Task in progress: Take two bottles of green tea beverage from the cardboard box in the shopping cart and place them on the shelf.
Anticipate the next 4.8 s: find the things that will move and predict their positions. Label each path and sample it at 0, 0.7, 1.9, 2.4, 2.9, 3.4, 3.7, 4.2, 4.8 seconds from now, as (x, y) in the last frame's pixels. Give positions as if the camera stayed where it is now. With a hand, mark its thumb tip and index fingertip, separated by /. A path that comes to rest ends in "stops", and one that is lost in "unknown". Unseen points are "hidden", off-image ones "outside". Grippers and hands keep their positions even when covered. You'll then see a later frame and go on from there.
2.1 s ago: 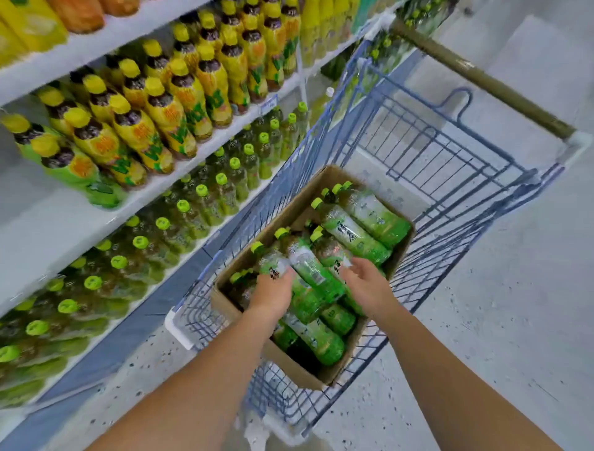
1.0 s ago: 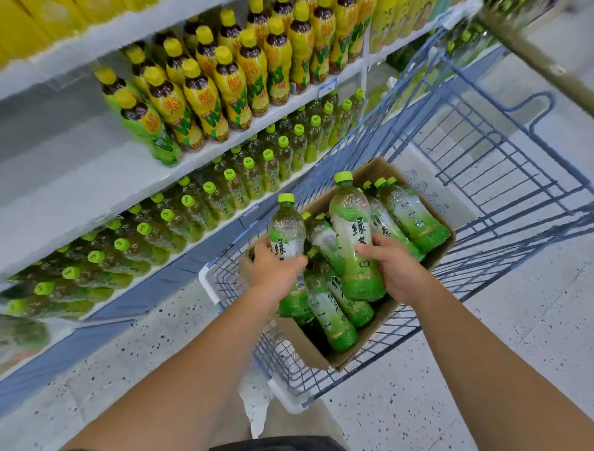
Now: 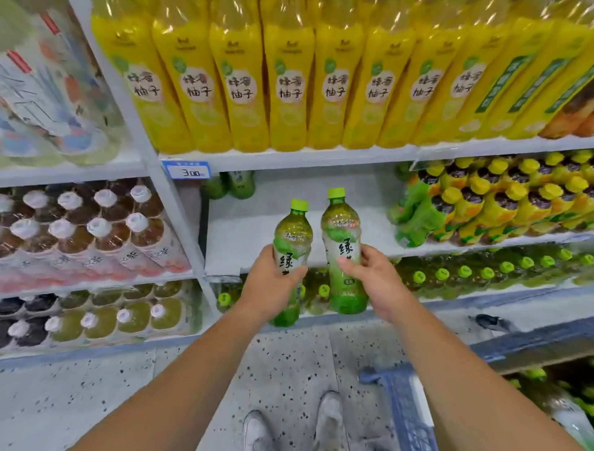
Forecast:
green tea bottle: (291, 260) (276, 199) (271, 151) (268, 145) (267, 144) (268, 143) (267, 149) (272, 171) (272, 171)
green tea bottle: (343, 251) (311, 199) (298, 158) (294, 152) (293, 152) (292, 151) (291, 158) (295, 170) (295, 170)
left hand: (305, 262)/(292, 251) (288, 200)/(280, 192) (279, 178)/(268, 166) (274, 173)/(263, 161) (276, 170)/(262, 161) (276, 167)/(260, 158) (277, 171)/(271, 167) (288, 204)/(286, 200) (389, 321)/(383, 313)
right hand: (336, 259)/(340, 249) (312, 200)/(310, 190) (295, 168)/(300, 162) (291, 160)/(293, 154) (290, 159)/(292, 155) (292, 159)/(295, 154) (296, 168)/(297, 165) (315, 207)/(318, 199) (436, 350)/(448, 335)

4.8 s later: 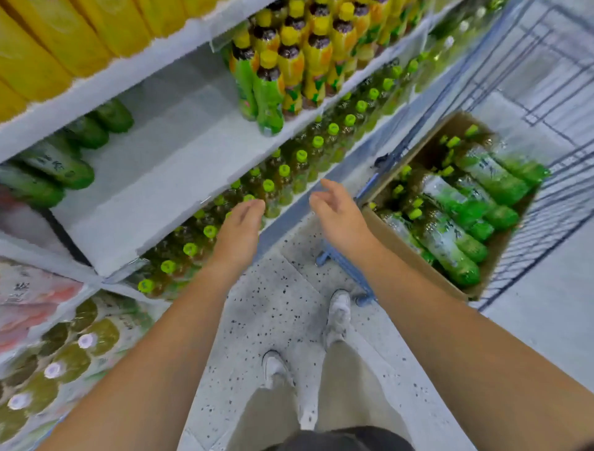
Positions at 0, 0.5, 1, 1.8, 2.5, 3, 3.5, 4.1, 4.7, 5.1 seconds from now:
green tea bottle: hidden (466, 244) (457, 249) (456, 238) (430, 224) (243, 279) (155, 233) (142, 162) (140, 101) (138, 97)
green tea bottle: (445, 195) (445, 195) (450, 196) (460, 211) (463, 212) (318, 253) (206, 199) (184, 138) (171, 77) (169, 84)
left hand: (269, 200)/(269, 199) (447, 227)/(436, 232) (458, 232)/(428, 244) (476, 234)/(450, 240) (441, 206)/(435, 213) (233, 262)/(231, 256) (170, 225)/(144, 219) (152, 154)/(135, 148) (154, 103)/(124, 86) (163, 116)/(137, 101)
right hand: (317, 198)/(326, 183) (481, 243)/(484, 235) (489, 201)/(492, 192) (479, 217)/(474, 205) (468, 216)/(459, 213) (312, 264)/(308, 262) (200, 205)/(197, 201) (176, 146)/(177, 143) (168, 95)/(164, 74) (173, 106)/(164, 84)

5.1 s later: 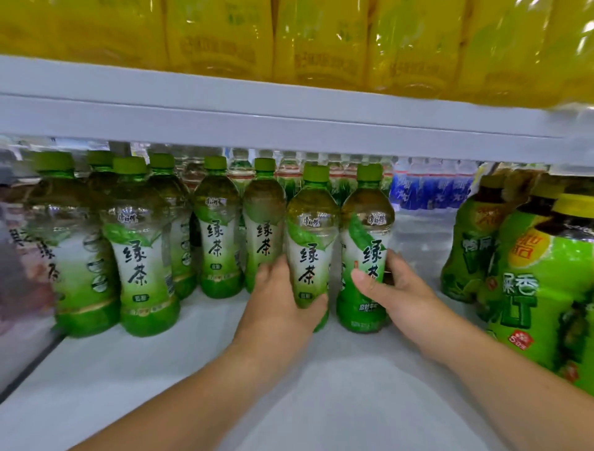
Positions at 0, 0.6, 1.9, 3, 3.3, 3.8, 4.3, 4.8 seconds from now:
green tea bottle: (311, 246) (308, 233) (308, 227) (313, 240) stops
green tea bottle: (365, 249) (353, 239) (347, 229) (344, 259) stops
left hand: (327, 289)/(304, 256) (316, 270)/(295, 266) (317, 264)/(299, 266) (341, 271)/(322, 275) (391, 321)/(394, 331) unknown
right hand: (357, 275)/(357, 249) (341, 273)/(344, 257) (342, 268)/(347, 247) (369, 285)/(365, 276) (431, 355)/(424, 336) unknown

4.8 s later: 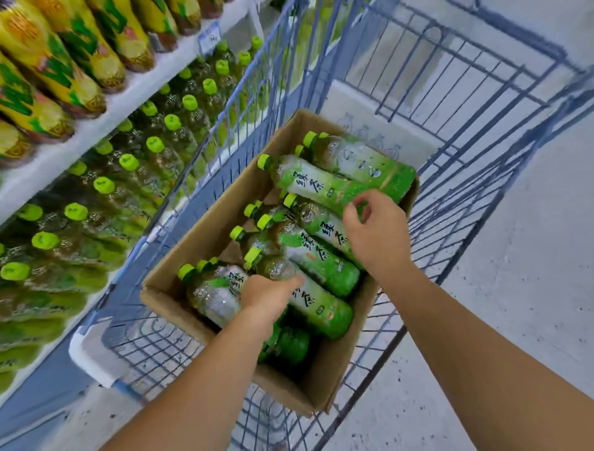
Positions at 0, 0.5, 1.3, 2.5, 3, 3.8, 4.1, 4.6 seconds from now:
green tea bottle: (302, 293) (285, 278) (44, 308) outside outside outside outside outside
green tea bottle: (316, 184) (311, 189) (144, 247) outside outside outside outside outside
left hand: (302, 269)/(274, 285) (290, 262)/(271, 252) (55, 281)/(56, 283) outside outside outside outside outside
right hand: (349, 202)/(354, 200) (302, 195)/(324, 180) (134, 273)/(125, 262) outside outside outside outside outside

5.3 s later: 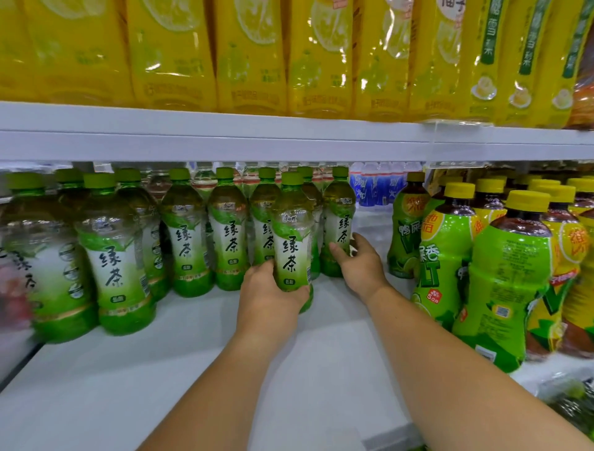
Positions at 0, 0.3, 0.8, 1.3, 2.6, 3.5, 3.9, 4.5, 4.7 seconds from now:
green tea bottle: (292, 242) (251, 250) (189, 253) (184, 252) (172, 254) stops
left hand: (310, 284)/(291, 268) (269, 295)/(250, 280) (204, 299)/(182, 287) (195, 311)/(188, 282) (163, 290)/(167, 296) unknown
right hand: (331, 245)/(343, 236) (327, 258)/(337, 250) (275, 277)/(286, 272) (197, 286)/(201, 269) (207, 282)/(214, 282) unknown

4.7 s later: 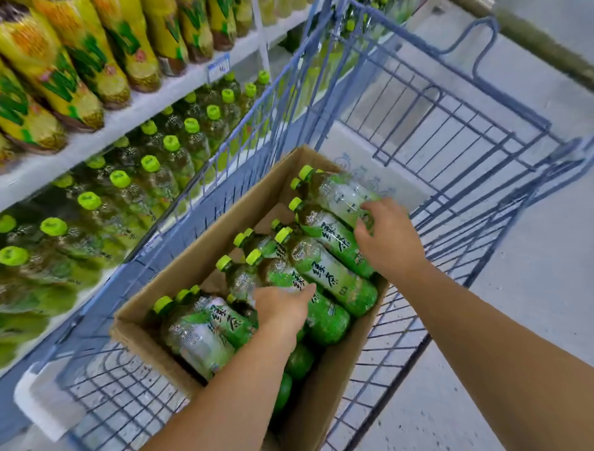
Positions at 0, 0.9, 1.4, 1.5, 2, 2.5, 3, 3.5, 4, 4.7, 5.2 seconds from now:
green tea bottle: (302, 296) (281, 288) (260, 283) (251, 284) (106, 304) outside outside outside outside outside outside
green tea bottle: (348, 200) (320, 240) (322, 258) (319, 258) (210, 271) outside outside outside outside outside outside
left hand: (314, 280)/(283, 294) (292, 292)/(280, 278) (264, 285)/(266, 275) (253, 287)/(258, 277) (134, 300)/(126, 282) outside outside outside outside outside outside
right hand: (359, 218)/(364, 203) (316, 251)/(333, 237) (303, 265)/(319, 258) (297, 267)/(313, 255) (172, 302)/(188, 273) outside outside outside outside outside outside

